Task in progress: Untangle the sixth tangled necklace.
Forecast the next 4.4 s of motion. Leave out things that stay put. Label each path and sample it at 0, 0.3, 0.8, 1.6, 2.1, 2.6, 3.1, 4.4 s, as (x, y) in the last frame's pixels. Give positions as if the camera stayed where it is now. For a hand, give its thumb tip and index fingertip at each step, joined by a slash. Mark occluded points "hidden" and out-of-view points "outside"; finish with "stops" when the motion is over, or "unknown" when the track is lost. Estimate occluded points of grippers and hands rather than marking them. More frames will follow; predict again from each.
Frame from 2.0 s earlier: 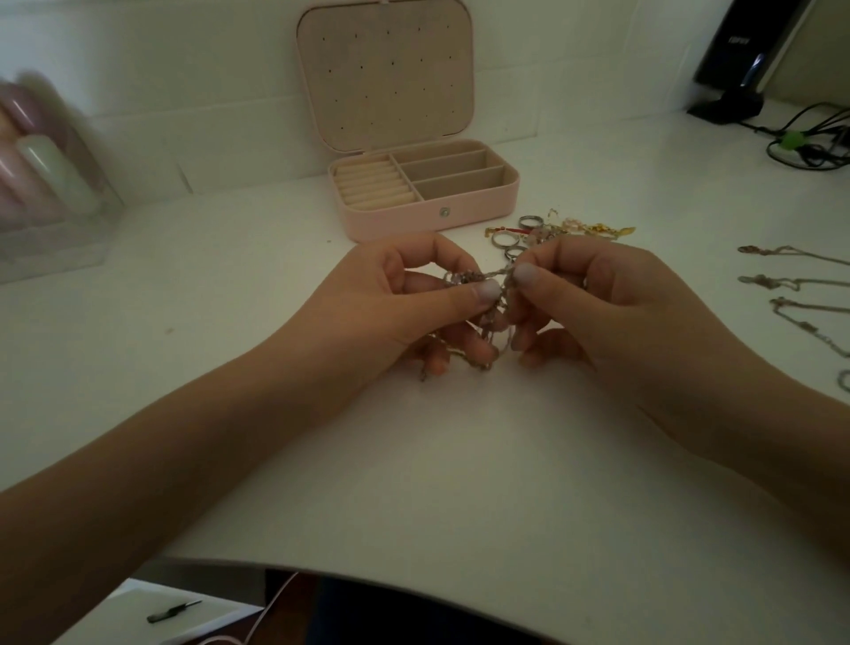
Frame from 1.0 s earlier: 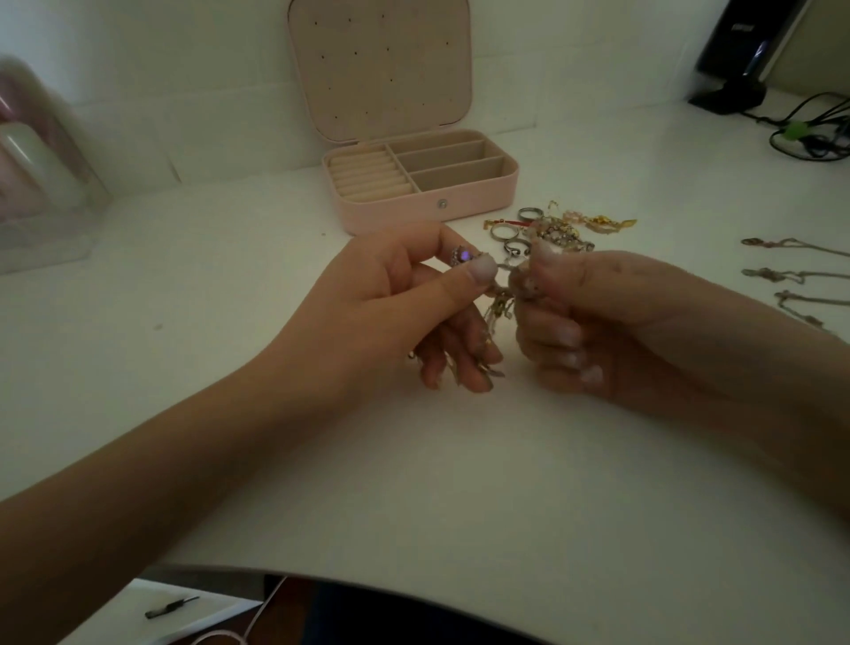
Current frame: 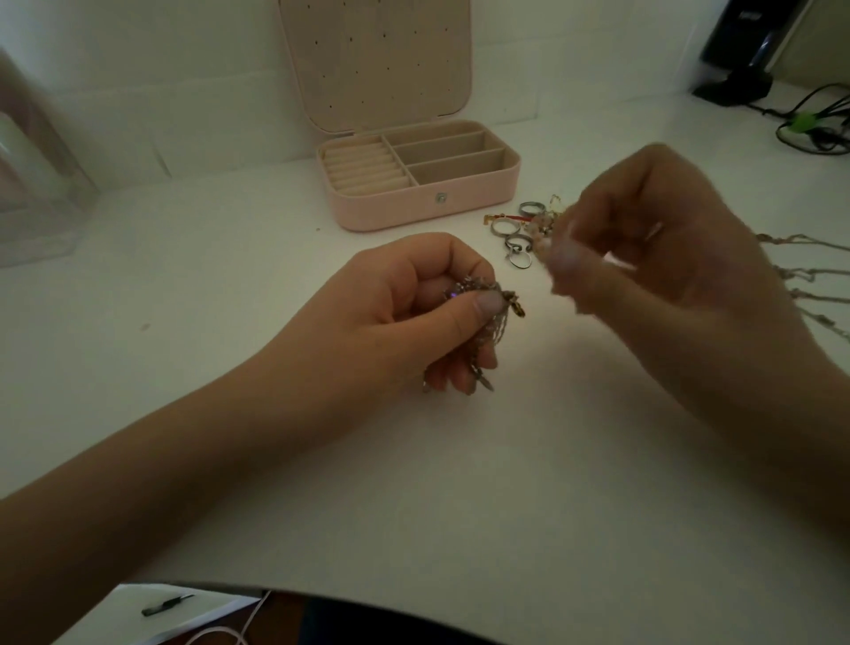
tangled bunch of gold and silver necklaces: (491, 311) (492, 307) (493, 308) (492, 305) (482, 295) (489, 300) (481, 298) (479, 300)
left hand: (496, 300)/(500, 310) (496, 299)/(501, 305) (497, 290)/(499, 300) (500, 280)/(502, 294) (489, 270)/(483, 270) (492, 275)/(482, 278) (474, 266)/(470, 268) (471, 268)/(473, 266)
right hand: (529, 257)/(573, 248) (514, 303)/(526, 290) (511, 314)/(531, 308) (504, 302)/(540, 295) (514, 310)/(492, 305) (507, 282)/(514, 307) (503, 286)/(498, 311) (516, 273)/(546, 281)

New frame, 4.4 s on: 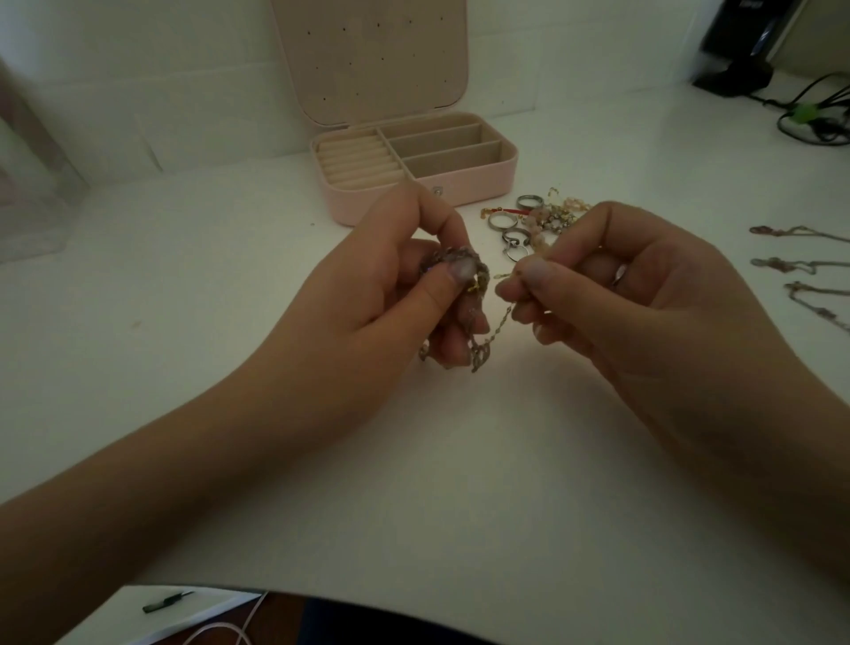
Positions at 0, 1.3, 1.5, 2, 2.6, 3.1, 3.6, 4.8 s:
tangled bunch of gold and silver necklaces: (475, 295) (483, 307) (481, 320) (484, 329) (487, 325) (486, 325) (484, 320) (494, 339)
left hand: (466, 262)/(468, 260) (479, 264)/(471, 266) (472, 254)/(461, 240) (508, 270)/(499, 297) (510, 273)/(515, 264) (528, 310)/(512, 295) (496, 281)/(501, 295) (474, 281)/(477, 282)
right hand: (513, 267)/(543, 275) (478, 334)/(493, 330) (493, 344)/(492, 331) (496, 320)/(500, 311) (500, 319)/(516, 304) (499, 318)/(505, 304) (522, 293)/(518, 303) (539, 288)/(573, 304)

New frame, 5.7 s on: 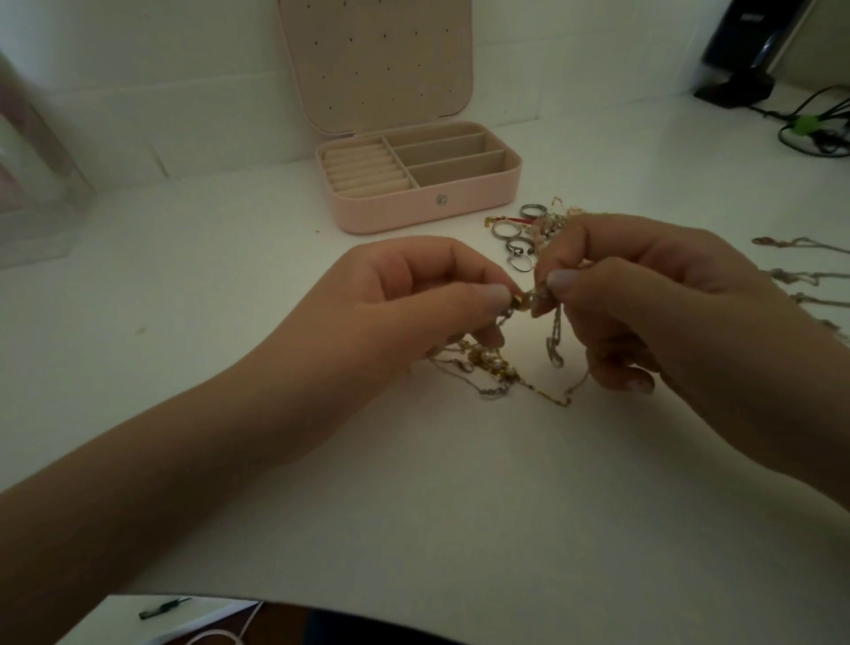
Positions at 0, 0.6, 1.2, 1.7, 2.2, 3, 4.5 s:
tangled bunch of gold and silver necklaces: (502, 351) (500, 357) (498, 349) (502, 349) (505, 362) (504, 362) (508, 380)
left hand: (503, 306)/(538, 321) (525, 317)/(531, 334) (507, 304)/(520, 334) (505, 290)/(519, 337) (546, 359)/(538, 352) (541, 331)/(520, 342) (524, 315)/(530, 340)
right hand: (554, 283)/(544, 323) (517, 295)/(512, 284) (541, 259)/(531, 277) (552, 258)/(549, 289) (545, 270)/(547, 308) (519, 252)/(531, 295) (523, 266)/(530, 290)

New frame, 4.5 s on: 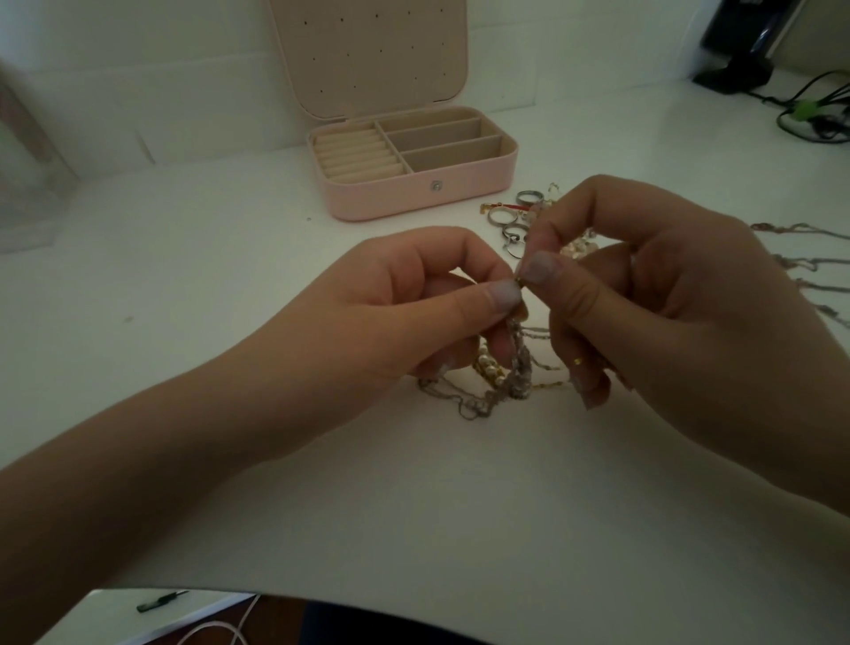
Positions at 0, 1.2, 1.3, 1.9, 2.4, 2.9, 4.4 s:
left hand: (521, 299)/(526, 325) (518, 274)/(517, 290) (517, 272)/(506, 288) (512, 282)/(489, 300) (528, 300)/(506, 304) (490, 274)/(510, 288) (490, 286)/(522, 308)
right hand: (520, 248)/(527, 273) (500, 262)/(507, 324) (505, 309)/(502, 327) (528, 327)/(483, 342) (531, 334)/(538, 345) (526, 297)/(537, 314) (559, 270)/(549, 243)

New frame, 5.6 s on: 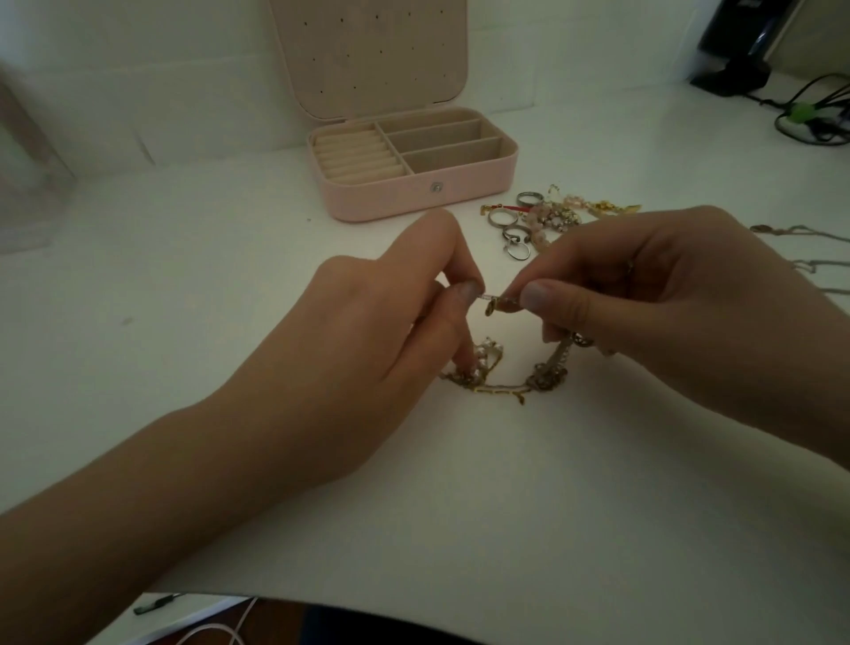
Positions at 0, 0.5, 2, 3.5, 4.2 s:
left hand: (478, 282)/(480, 298) (505, 287)/(493, 303) (507, 275)/(504, 312) (508, 302)/(496, 322) (513, 288)/(541, 292)
right hand: (523, 302)/(493, 311) (520, 276)/(511, 300) (524, 265)/(535, 292) (515, 286)/(517, 303) (539, 256)/(530, 309)

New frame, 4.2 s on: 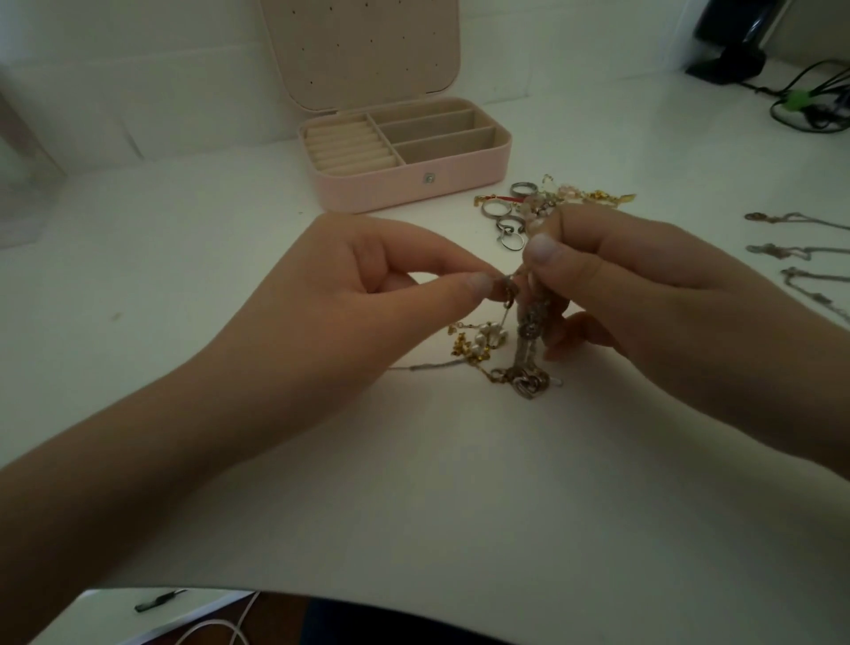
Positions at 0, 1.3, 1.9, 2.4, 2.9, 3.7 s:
tangled bunch of gold and silver necklaces: (513, 348) (499, 350) (500, 352) (487, 325) (473, 334) (487, 333)
left hand: (505, 276)/(533, 279) (503, 290)/(485, 316) (483, 319)/(472, 330) (459, 297)/(445, 313) (467, 241)/(462, 264) (481, 234)/(477, 244)
right hand: (530, 243)/(523, 299) (499, 295)/(481, 301) (532, 285)/(537, 291) (591, 194)/(587, 210) (514, 252)/(523, 312) (509, 315)/(481, 282)

